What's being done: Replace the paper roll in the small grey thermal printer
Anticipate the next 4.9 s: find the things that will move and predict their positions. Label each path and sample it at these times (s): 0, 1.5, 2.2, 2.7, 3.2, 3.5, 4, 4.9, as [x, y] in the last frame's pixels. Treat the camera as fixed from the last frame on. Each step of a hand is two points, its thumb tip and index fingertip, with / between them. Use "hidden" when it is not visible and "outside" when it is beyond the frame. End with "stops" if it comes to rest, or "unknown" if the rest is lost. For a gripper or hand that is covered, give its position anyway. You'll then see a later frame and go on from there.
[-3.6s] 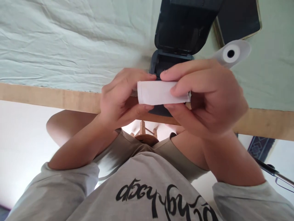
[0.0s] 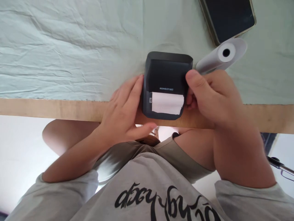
thin paper roll with wide black core: [167, 103] [167, 103] [167, 80] [167, 81] [240, 61] [286, 49] [275, 54] [275, 54]
left hand: [159, 124]/[151, 76] [164, 123]/[149, 73] [158, 116]/[149, 71] [158, 119]/[148, 71] [156, 114]/[147, 71] [154, 112]/[148, 71] [155, 112]/[148, 70] [157, 115]/[148, 72]

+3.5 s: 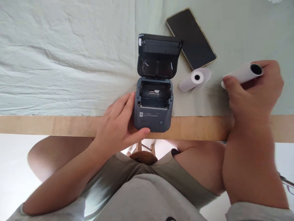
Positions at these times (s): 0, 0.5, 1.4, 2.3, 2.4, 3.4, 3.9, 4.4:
thin paper roll with wide black core: [243, 75] [235, 79] stops
white paper roll with narrow core: [192, 81] [192, 81] [194, 84] [188, 84] [189, 84] [156, 94] [154, 105] [156, 104]
left hand: [146, 126]/[139, 91] [146, 126]/[139, 90] [148, 129]/[139, 92] [150, 127]/[140, 92] [150, 128]/[140, 92] [152, 129]/[140, 95] [150, 110]/[139, 83] [150, 117]/[141, 78]
right hand: [222, 81]/[241, 76] [198, 93]/[220, 58] [182, 92]/[197, 65] [181, 94]/[181, 82] [181, 94]/[183, 80] [162, 93]/[161, 96] [159, 119]/[160, 123] [190, 83]/[197, 80]

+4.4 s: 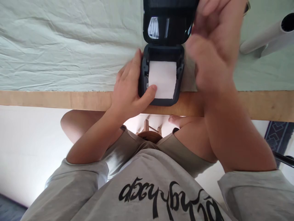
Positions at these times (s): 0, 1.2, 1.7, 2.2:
white paper roll with narrow core: [163, 75] [161, 87] stops
left hand: [156, 88]/[147, 43] [167, 101]/[162, 59] [163, 112]/[148, 53] [160, 111]/[150, 66]
right hand: [205, 33]/[216, 31] [173, 63]/[170, 44] [172, 64]/[170, 49] [180, 66]/[177, 42]

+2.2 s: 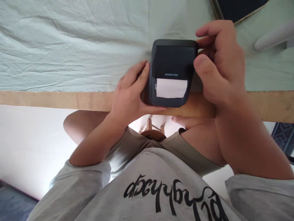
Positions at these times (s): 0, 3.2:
white paper roll with narrow core: [171, 88] [224, 52]
left hand: [168, 111]/[158, 65] [146, 100]/[157, 65]
right hand: [193, 66]/[190, 39] [202, 69]/[218, 34]

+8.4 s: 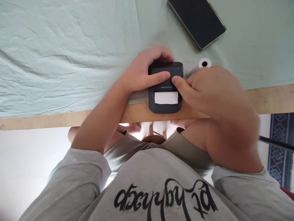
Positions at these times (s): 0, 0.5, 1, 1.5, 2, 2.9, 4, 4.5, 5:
small grey thermal printer: [166, 87] [166, 88] [166, 87] [164, 97] [165, 97] [166, 98] [165, 102] [165, 98] [166, 98]
thin paper roll with wide black core: [166, 98] [166, 98] [166, 98] [166, 98] [166, 98] [166, 98] hidden [244, 63] [241, 77]
left hand: [174, 82]/[172, 67] [176, 80]/[175, 67] [163, 119]/[152, 78] [166, 124]/[151, 88] [165, 127]/[152, 88] [161, 114]/[151, 87] [145, 119]/[153, 89] [162, 118]/[152, 87] [163, 118]/[151, 87]
right hand: [172, 76]/[192, 94] [170, 81]/[186, 92] unknown

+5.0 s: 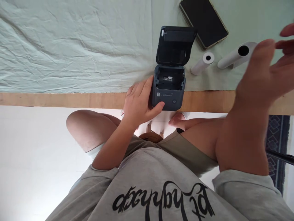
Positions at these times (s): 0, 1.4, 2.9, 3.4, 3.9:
white paper roll with narrow core: [203, 63] [172, 69] [169, 87] [170, 94] [170, 94]
left hand: [165, 104]/[155, 77] [165, 103]/[154, 77] [164, 95]/[159, 72] [169, 97]/[166, 74] [169, 101]/[160, 70]
right hand: [207, 52]/[214, 32] [176, 75]/[174, 73] [203, 55]/[212, 60] [174, 80]/[175, 69] [176, 74]/[175, 67]

